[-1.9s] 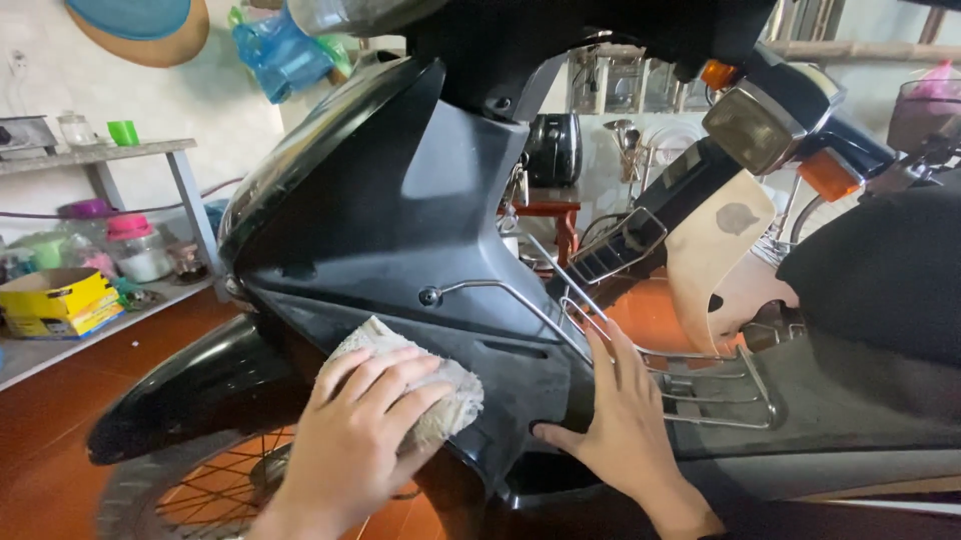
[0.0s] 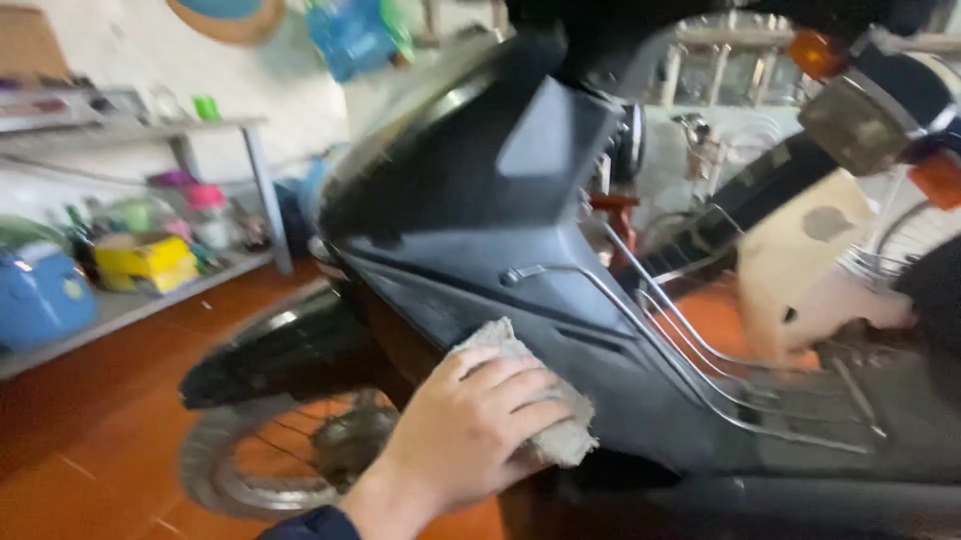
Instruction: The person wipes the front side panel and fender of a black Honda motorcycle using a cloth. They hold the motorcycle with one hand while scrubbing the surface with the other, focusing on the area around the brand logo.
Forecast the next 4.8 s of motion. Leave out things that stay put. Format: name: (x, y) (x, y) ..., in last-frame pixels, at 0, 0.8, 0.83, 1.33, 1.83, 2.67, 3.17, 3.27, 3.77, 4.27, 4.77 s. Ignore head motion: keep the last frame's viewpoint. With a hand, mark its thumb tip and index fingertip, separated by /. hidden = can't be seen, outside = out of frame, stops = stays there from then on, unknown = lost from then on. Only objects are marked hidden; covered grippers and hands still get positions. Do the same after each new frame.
grey cleaning cloth: (526, 393) (401, 314) (416, 329) (410, 376) (394, 347) (465, 438) (486, 456) (416, 366) (309, 262) (299, 255) (362, 284)
left hand: (544, 420)/(550, 399) (435, 348)/(358, 310) (438, 361)/(345, 328) (442, 404)/(361, 365) (407, 371)/(352, 336) (439, 397)/(441, 380) (477, 437)/(450, 417) (426, 400)/(377, 361) (348, 304)/(292, 281) (342, 290)/(294, 257) (394, 327)/(334, 288)
right hand: outside/(602, 447) (597, 366)/(634, 310) (596, 365)/(635, 311) (600, 368)/(626, 306) (601, 375)/(626, 308) (593, 381)/(629, 315) stops

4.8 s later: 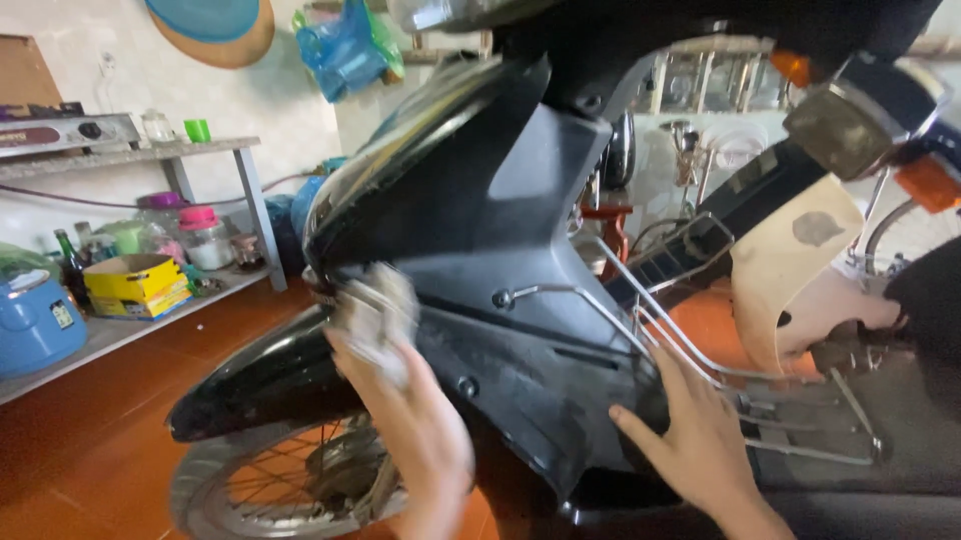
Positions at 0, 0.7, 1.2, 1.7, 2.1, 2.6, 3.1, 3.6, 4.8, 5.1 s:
grey cleaning cloth: (377, 316) (413, 351) (429, 383) (383, 349) (414, 370) (444, 392) (325, 330) (279, 317) (267, 330) (217, 355)
left hand: (409, 357)/(350, 321) (435, 382)/(384, 337) (456, 413)/(384, 388) (410, 380)/(361, 347) (435, 393)/(377, 352) (458, 416)/(420, 363) (334, 354)/(313, 312) (287, 334)/(288, 308) (307, 339)/(296, 290) (240, 350)/(248, 325)
right hand: (615, 407)/(649, 339) (608, 423)/(649, 340) (608, 424)/(650, 340) (611, 422)/(650, 346) (592, 350)/(649, 312) (570, 294)/(585, 320) (579, 293)/(585, 321) (577, 300)/(586, 307) (367, 360)/(393, 285) (369, 371)/(406, 284)

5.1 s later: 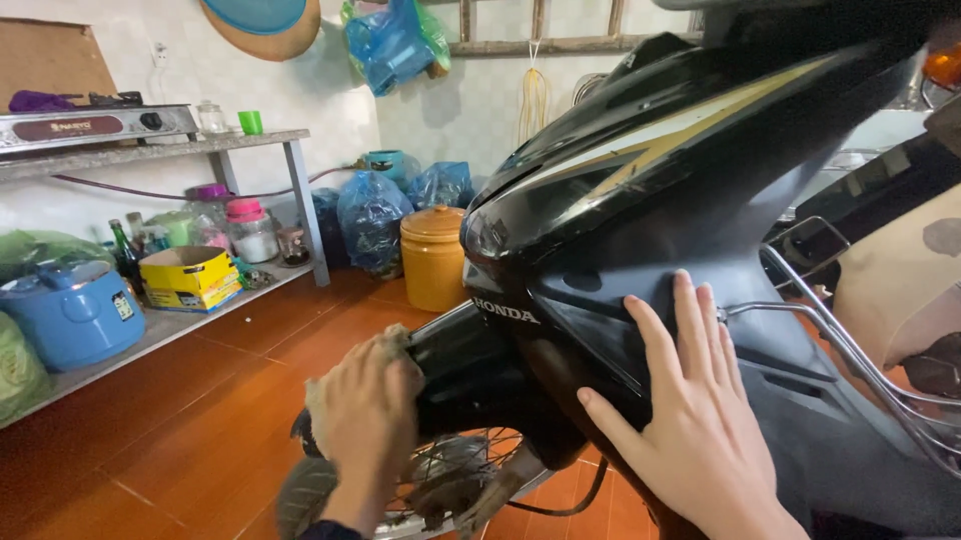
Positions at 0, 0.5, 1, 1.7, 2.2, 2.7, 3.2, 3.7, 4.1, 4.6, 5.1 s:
grey cleaning cloth: (375, 368) (391, 366) (345, 369) (422, 353) (430, 362) (401, 369) (393, 378) (382, 386) (383, 363) (498, 453) (567, 428)
left hand: (403, 363)/(398, 334) (427, 376)/(391, 331) (364, 371)/(361, 346) (432, 364)/(434, 314) (447, 390)/(444, 327) (386, 362)/(389, 332) (365, 357)/(356, 338) (342, 368)/(331, 377) (345, 323)/(341, 319) (491, 363)/(486, 365) (485, 363)/(482, 315)
right hand: (585, 396)/(630, 299) (600, 417)/(632, 302) (600, 415)/(633, 299) (603, 419)/(634, 302) (603, 416)/(635, 300) (603, 417)/(636, 302) (604, 418)/(636, 302) (605, 418)/(637, 302) (607, 413)/(638, 305) outside/(494, 438) (607, 402)/(638, 391)

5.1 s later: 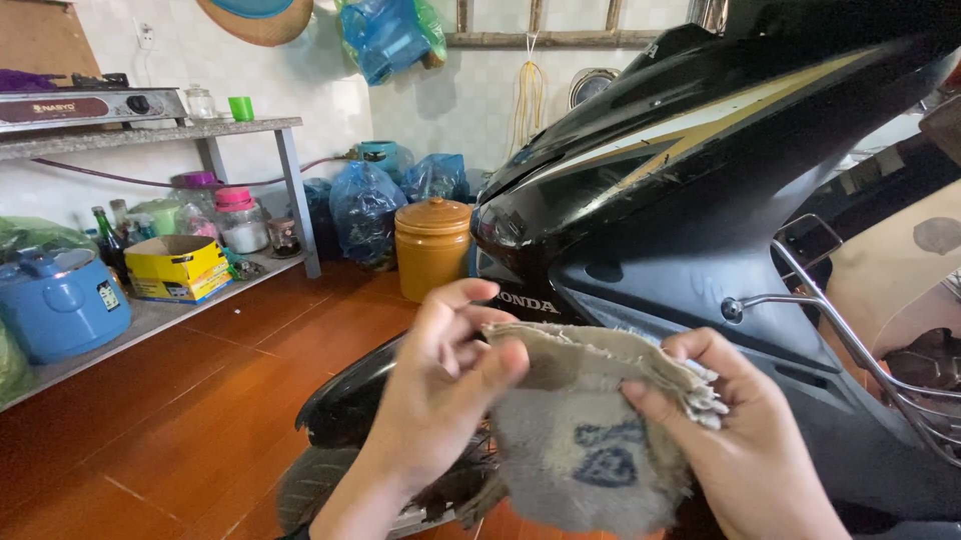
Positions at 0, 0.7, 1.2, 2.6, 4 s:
grey cleaning cloth: (593, 420) (568, 411) (568, 429) (571, 467) (432, 351)
left hand: (519, 353)/(505, 306) (541, 369)/(576, 369) (523, 404)/(535, 361) (574, 471)/(597, 409) (464, 370)/(455, 313)
right hand: (629, 394)/(660, 384) (689, 383)/(546, 375) (620, 393)/(586, 385) (590, 491)/(573, 439) (647, 382)/(664, 300)

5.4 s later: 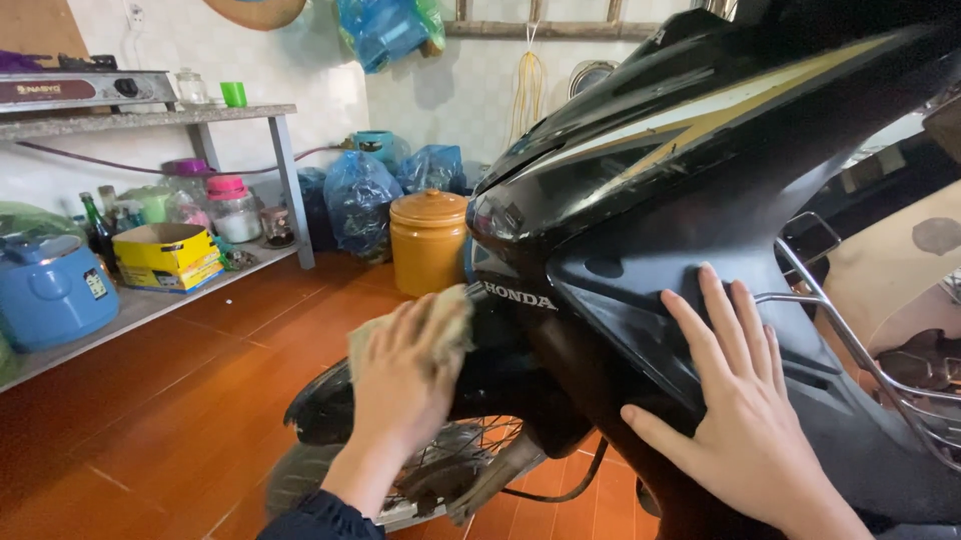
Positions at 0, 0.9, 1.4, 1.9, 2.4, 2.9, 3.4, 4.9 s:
grey cleaning cloth: (417, 333) (435, 327) (360, 349) (364, 333) (401, 330) (407, 314) (403, 314) (448, 410)
left hand: (442, 340)/(450, 296) (443, 340)/(458, 285) (368, 336)/(379, 343) (379, 326)/(387, 338) (423, 332)/(419, 318) (426, 327)/(425, 293) (430, 324)/(428, 286) (468, 456)/(501, 406)

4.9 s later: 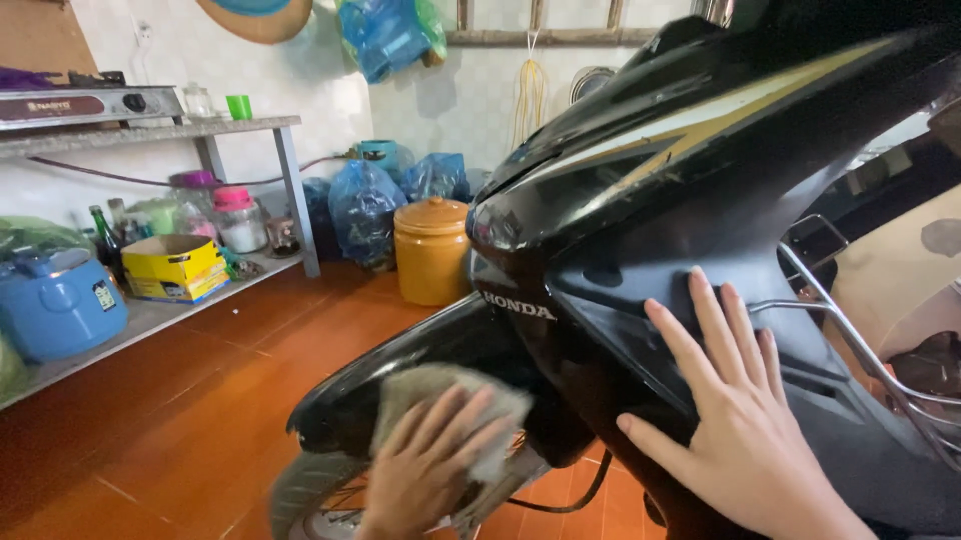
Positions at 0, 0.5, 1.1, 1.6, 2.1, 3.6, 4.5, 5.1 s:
grey cleaning cloth: (451, 415) (401, 416) (507, 401) (429, 435) (522, 510) (423, 401) (447, 340) (437, 317)
left hand: (471, 462)/(503, 411) (439, 462)/(469, 421) (536, 455)/(557, 400) (457, 476)/(486, 432) (517, 464)/(516, 438) (425, 458)/(479, 424) (463, 377)/(487, 322) (438, 342)/(451, 293)

